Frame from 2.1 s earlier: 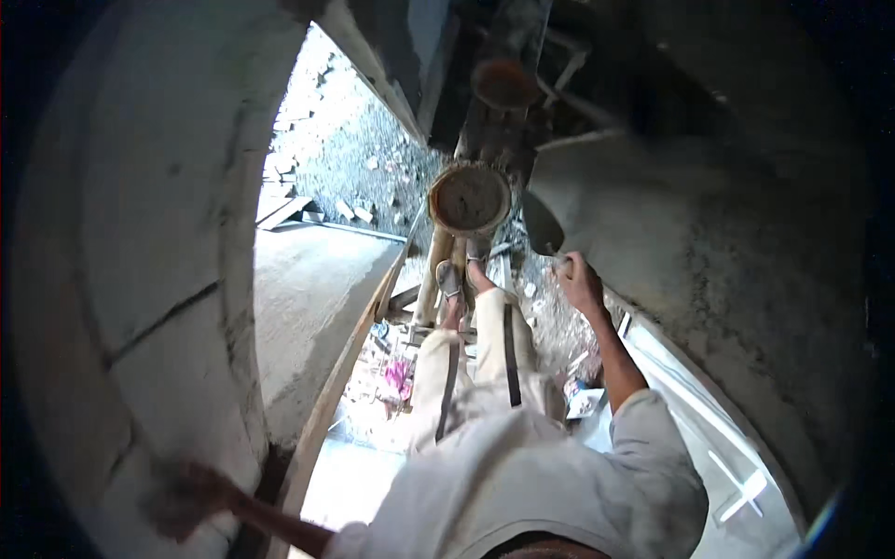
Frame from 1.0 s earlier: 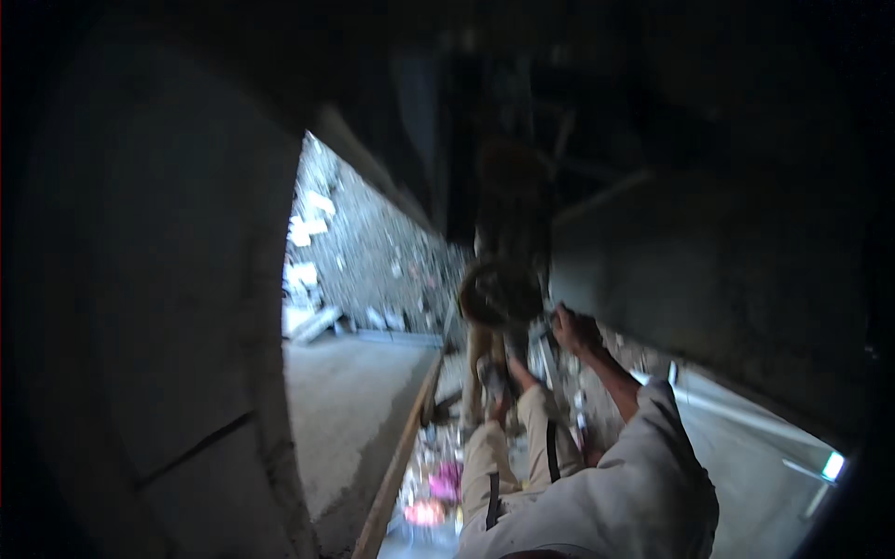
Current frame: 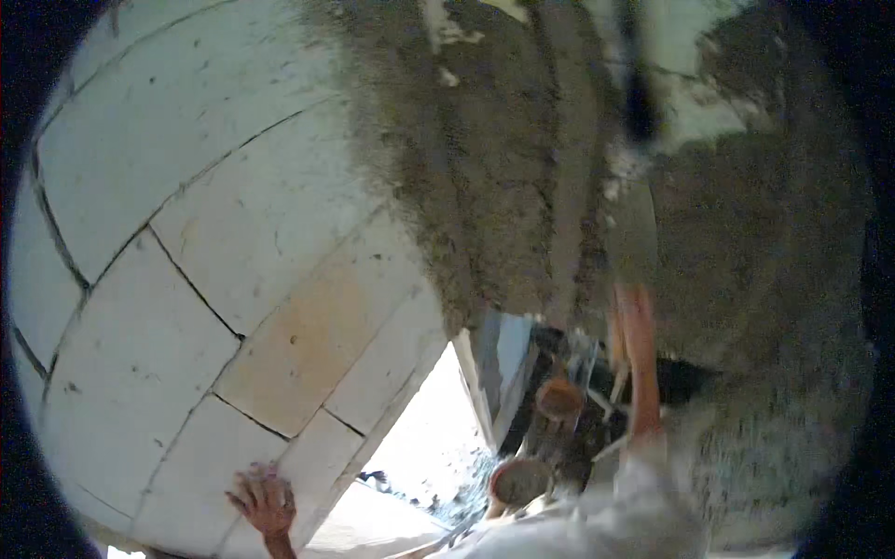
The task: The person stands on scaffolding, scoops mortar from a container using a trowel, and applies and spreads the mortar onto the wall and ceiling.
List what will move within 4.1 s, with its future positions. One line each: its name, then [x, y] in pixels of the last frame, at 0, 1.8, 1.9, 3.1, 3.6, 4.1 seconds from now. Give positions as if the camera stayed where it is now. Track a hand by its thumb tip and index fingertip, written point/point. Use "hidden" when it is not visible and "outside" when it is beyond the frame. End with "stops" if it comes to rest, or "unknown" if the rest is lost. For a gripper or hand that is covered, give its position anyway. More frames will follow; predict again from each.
metal trowel with wooden handle: [632, 240] [516, 454] [478, 428] [545, 489] [539, 480] [531, 495]
left hand: [278, 481]/[264, 467] [303, 489]/[276, 470] [298, 485]/[281, 472] [287, 476]/[261, 461] unknown
right hand: [623, 283]/[619, 274] [541, 477]/[544, 462] [522, 453]/[523, 435] [561, 513]/[569, 505] [544, 489]/[547, 485] [543, 511]/[550, 504]

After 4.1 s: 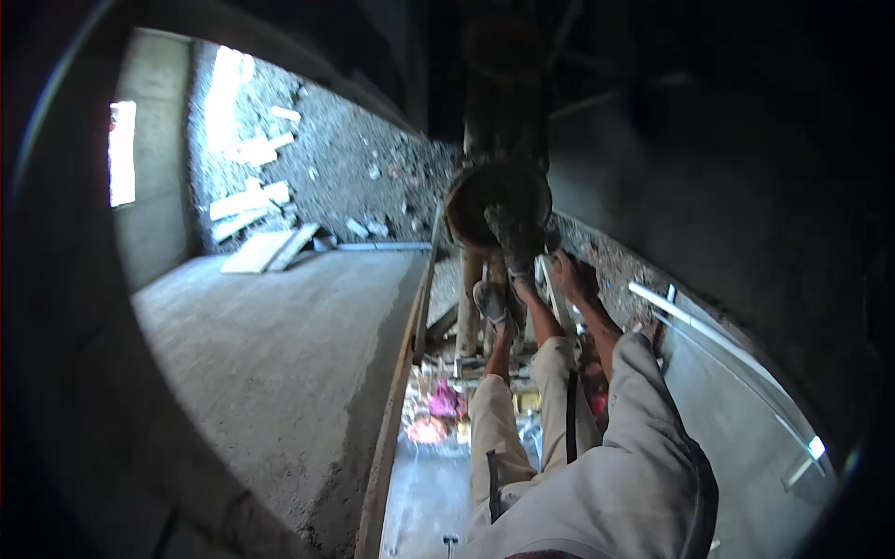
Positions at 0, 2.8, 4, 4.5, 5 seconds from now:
metal trowel with wooden handle: [522, 238] [516, 224] hidden [571, 304] [518, 206]

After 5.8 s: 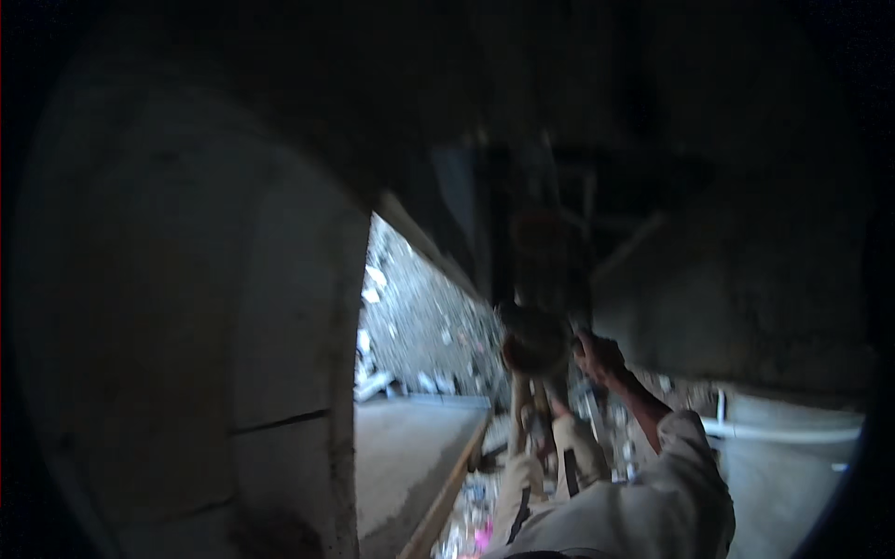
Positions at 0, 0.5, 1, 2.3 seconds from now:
metal trowel with wooden handle: [543, 340] hidden outside [539, 360]
left hand: [281, 521]/[246, 527] [295, 509]/[269, 506] [300, 501]/[280, 493] [293, 497]/[268, 488]

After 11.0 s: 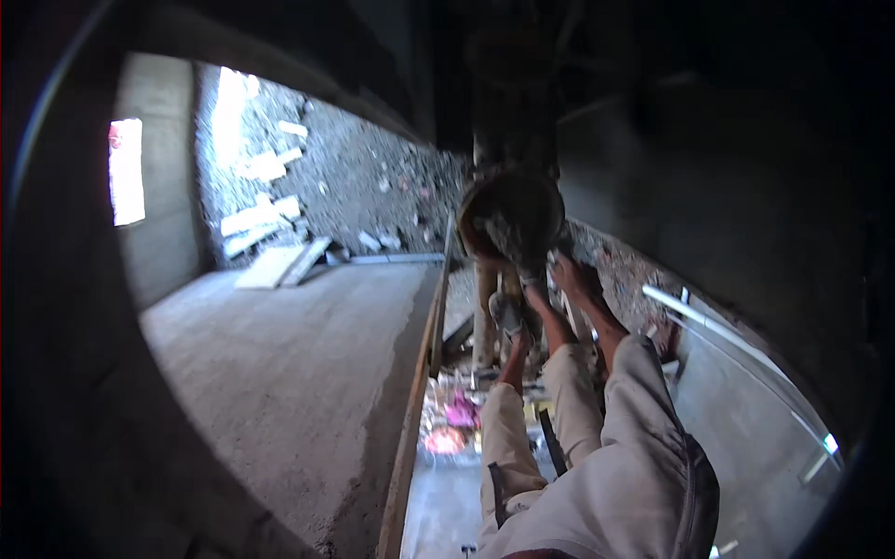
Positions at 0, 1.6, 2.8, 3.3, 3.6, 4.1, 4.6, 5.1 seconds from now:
metal trowel with wooden handle: [523, 243] [623, 318] [525, 223] [528, 251] [515, 333] hidden [750, 237] [613, 329]
right hand: [554, 267]/[559, 255] [666, 357]/[658, 329] [531, 238]/[534, 228] [565, 273]/[569, 263] [642, 364]/[647, 322] unknown

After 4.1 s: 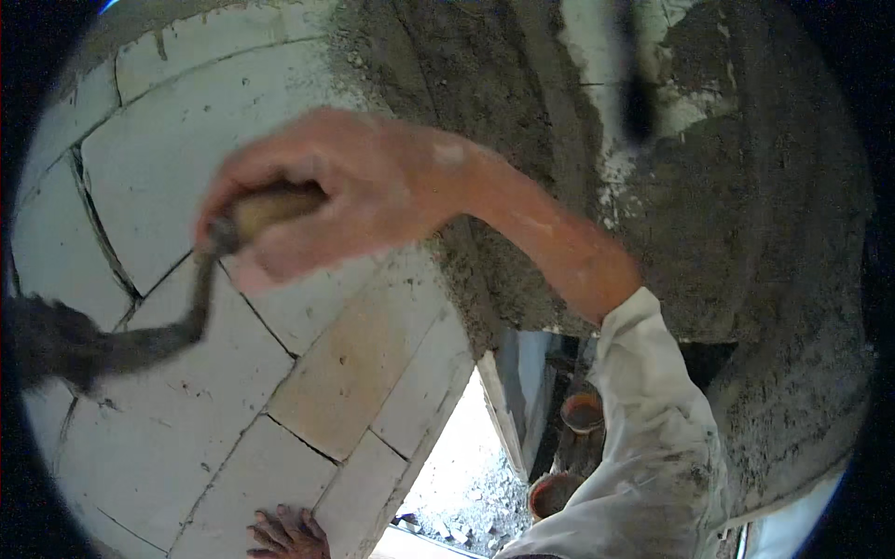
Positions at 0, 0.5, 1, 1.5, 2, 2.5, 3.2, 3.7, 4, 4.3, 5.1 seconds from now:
metal trowel with wooden handle: [105, 347] [630, 439] [594, 522] [602, 522] [575, 505] [570, 503] [559, 492] [427, 397] [386, 377] [471, 294] [613, 148]
left hand: [307, 512]/[277, 508] [299, 524]/[272, 516] outside/[341, 537] outside outside outside outside [471, 556]/[469, 544] outside outside outside/[488, 550]
right hand: [266, 283]/[232, 237] [630, 463]/[630, 465] [613, 534]/[615, 530] [624, 532]/[629, 522] [594, 520]/[598, 511] [573, 511]/[575, 508] [588, 500]/[590, 495] [533, 388]/[521, 369] [522, 363]/[497, 355] [599, 70]/[592, 74] [618, 143]/[614, 133]

